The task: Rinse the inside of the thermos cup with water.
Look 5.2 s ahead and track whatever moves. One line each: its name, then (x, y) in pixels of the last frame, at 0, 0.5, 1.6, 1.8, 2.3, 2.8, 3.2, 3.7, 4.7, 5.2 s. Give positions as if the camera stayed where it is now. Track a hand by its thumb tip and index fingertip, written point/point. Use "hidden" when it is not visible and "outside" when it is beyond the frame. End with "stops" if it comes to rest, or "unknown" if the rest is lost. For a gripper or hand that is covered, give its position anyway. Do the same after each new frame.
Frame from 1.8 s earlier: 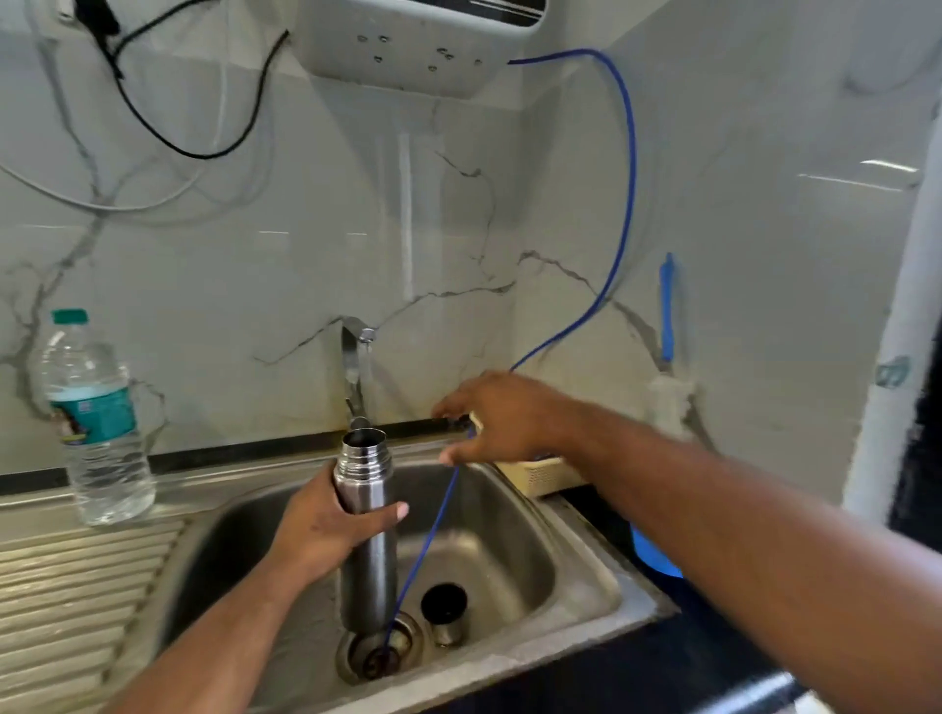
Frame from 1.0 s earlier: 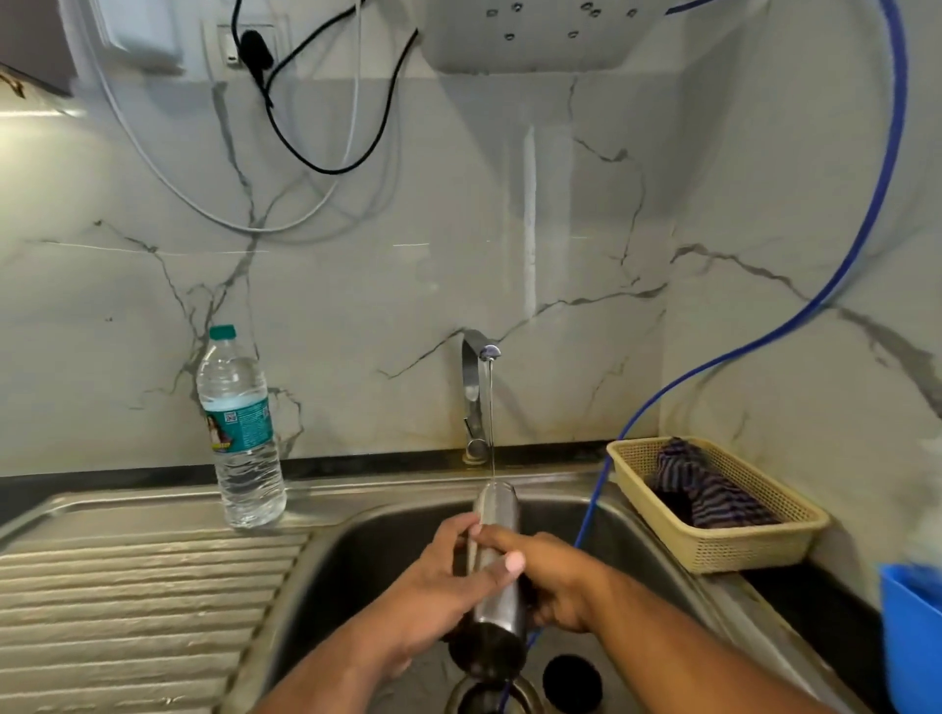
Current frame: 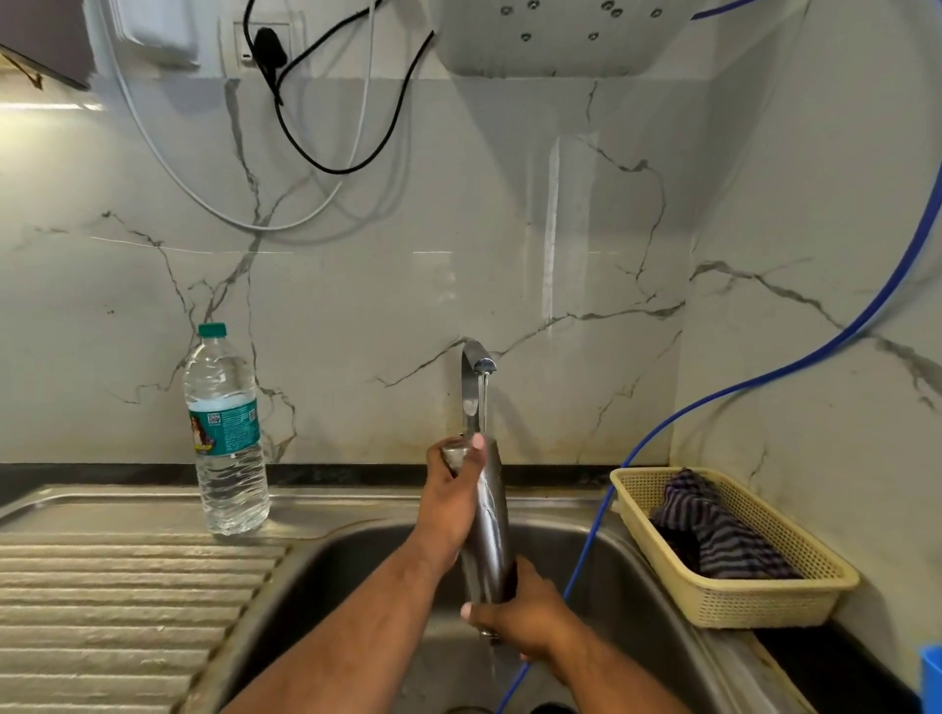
stainless steel thermos: (486, 533) (494, 544) (489, 545) (489, 543) (481, 534) (496, 527) (488, 506) (480, 511) (487, 510) (477, 511)
left hand: (484, 436)/(467, 439) (511, 469)/(482, 445) (457, 437)/(483, 445) (475, 436)/(475, 432) (512, 492)/(486, 466) (519, 488)/(498, 460) (511, 452)/(476, 439) (504, 437)/(466, 422) (509, 444)/(464, 402) (487, 435)/(433, 407)
right hand: (452, 612)/(494, 569) (463, 608)/(492, 588) (460, 608)/(492, 571) (459, 602)/(491, 566) (468, 598)/(488, 549) (473, 599)/(497, 553) (450, 580)/(501, 523) (442, 583)/(485, 536) (458, 591)/(495, 541) (461, 583)/(497, 548)

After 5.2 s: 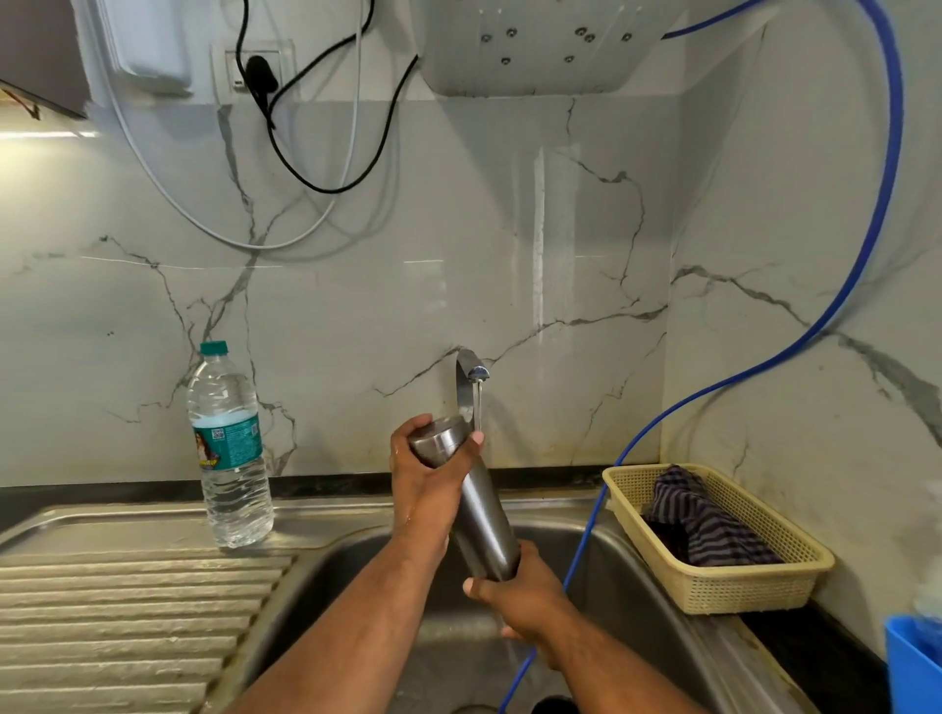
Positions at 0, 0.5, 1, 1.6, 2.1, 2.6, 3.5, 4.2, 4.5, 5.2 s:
stainless steel thermos: (475, 512) (463, 554) (473, 592) (481, 564) (478, 574) (469, 550) (472, 570) (470, 579) (467, 598) (465, 549)
left hand: (483, 439)/(430, 414) (452, 595)/(425, 581) (495, 675)/(480, 609) (503, 629)/(477, 568) (486, 636)/(463, 572) (474, 635)/(454, 571) (475, 638)/(451, 567) (476, 637)/(454, 565) (476, 639)/(455, 564) (483, 635)/(458, 561)
right hand: (462, 582)/(496, 548) (512, 514)/(533, 497) (443, 559)/(503, 491) (450, 566)/(486, 519) (450, 583)/(489, 532) (438, 569)/(477, 524) (438, 568)/(476, 525) (439, 571)/(475, 531) (433, 582)/(471, 541) (430, 556)/(477, 516)

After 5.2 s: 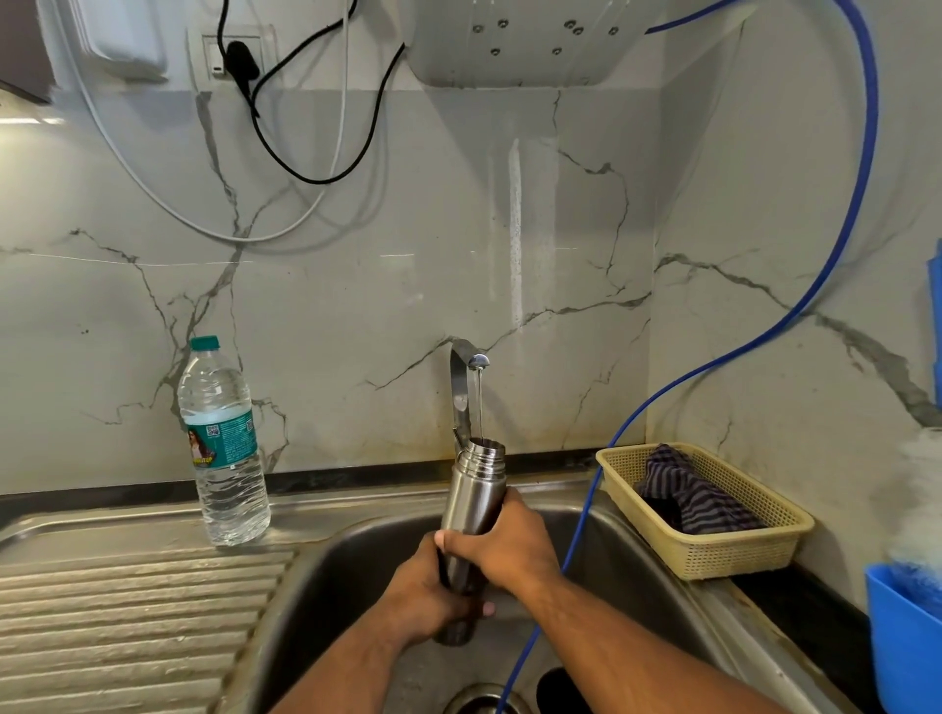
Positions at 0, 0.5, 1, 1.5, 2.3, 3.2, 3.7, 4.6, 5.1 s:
stainless steel thermos: (469, 533) (462, 590) (499, 555) (447, 569) (441, 506) (454, 504) (466, 513) (454, 511) (484, 538)
left hand: (492, 614)/(462, 546) (457, 656)/(457, 579) (403, 517)/(420, 572) (418, 571)/(440, 617) (384, 506)/(393, 537) (459, 442)/(414, 410) (476, 448)/(428, 411) (394, 500)/(402, 515) (475, 582)/(478, 572)
right hand: (437, 541)/(479, 501) (458, 526)/(479, 534) (516, 444)/(526, 471) (475, 436)/(473, 470) (521, 422)/(498, 426) (499, 571)/(472, 579) (498, 556)/(478, 571) (489, 496)/(511, 490) (451, 562)/(485, 508)

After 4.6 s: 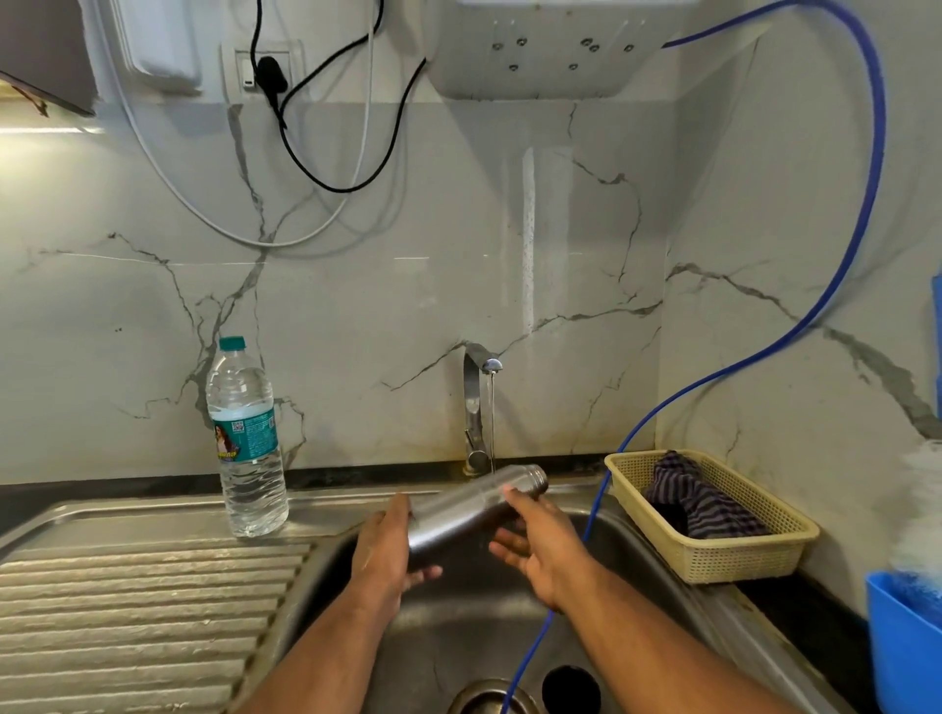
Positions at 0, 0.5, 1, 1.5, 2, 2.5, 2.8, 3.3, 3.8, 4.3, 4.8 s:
stainless steel thermos: (465, 509) (493, 536) (494, 525) (494, 534) (492, 549) (495, 565) (493, 551) (488, 549) (487, 536) (500, 525) (490, 579)
left hand: (408, 497)/(415, 512) (484, 578)/(488, 569) (499, 595)/(485, 537) (485, 608)/(460, 551) (485, 613)/(461, 552) (488, 617)/(468, 555) (491, 618)/(471, 557) (501, 616)/(479, 555) (506, 599)/(474, 533) (499, 578)/(487, 529) (463, 606)/(433, 553)
right hand: (499, 496)/(520, 491) (461, 559)/(495, 508) (464, 556)/(502, 497) (468, 555)/(502, 507) (459, 557)/(492, 511) (463, 560)/(496, 517) (463, 555)/(492, 515) (460, 543)/(491, 509) (449, 530)/(490, 493) (464, 525)/(507, 491) (457, 568)/(495, 533)

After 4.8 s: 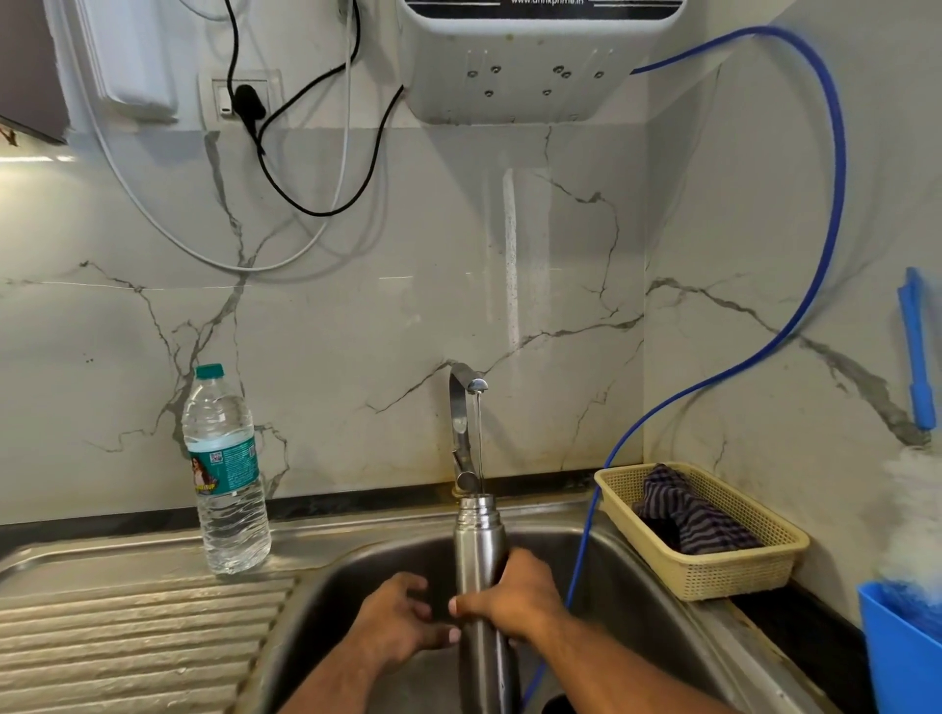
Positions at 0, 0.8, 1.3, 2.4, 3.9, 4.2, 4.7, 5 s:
stainless steel thermos: (483, 607) (484, 585) (484, 537) (530, 560) (467, 575) (486, 561) (494, 549) (489, 547)
left hand: (456, 637)/(423, 581) (477, 659)/(450, 592) (466, 654)/(446, 603) (407, 642)/(428, 640) (475, 525)/(421, 470) (520, 513)/(462, 440) (515, 486)/(461, 443) (501, 474)/(460, 448)
right hand: (449, 597)/(486, 558) (449, 579)/(484, 542) (452, 545)/(488, 493) (513, 599)/(475, 524) (518, 613)/(509, 627) (476, 614)/(490, 571) (477, 598)/(508, 545) (471, 592)/(495, 549)

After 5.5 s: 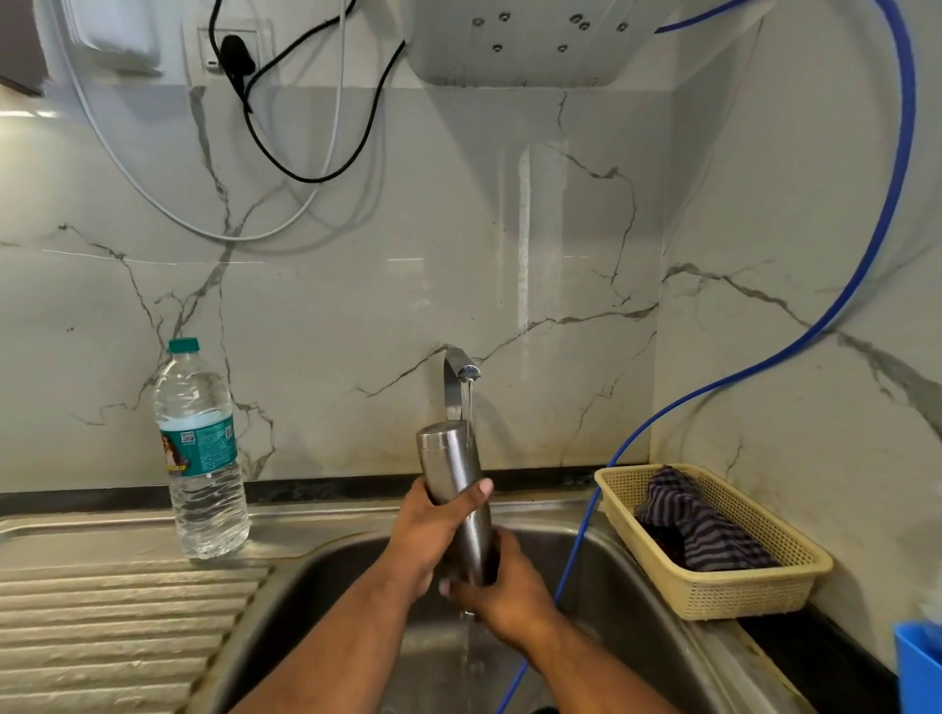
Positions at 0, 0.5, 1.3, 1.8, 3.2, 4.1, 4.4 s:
stainless steel thermos: (461, 515) (438, 508) (466, 567) (476, 545) (408, 553) (418, 614) (390, 628)
left hand: (491, 488)/(456, 474) (377, 476)/(367, 505) (445, 681)/(452, 639) (477, 669)/(453, 596) (435, 474)/(391, 441) (429, 500)/(392, 465) (423, 536)/(362, 455)
right hand: (442, 585)/(475, 532) (480, 531)/(520, 490) (435, 542)/(476, 505) (445, 532)/(489, 492) (497, 512)/(495, 566) (394, 695)/(428, 615) outside/(401, 635)

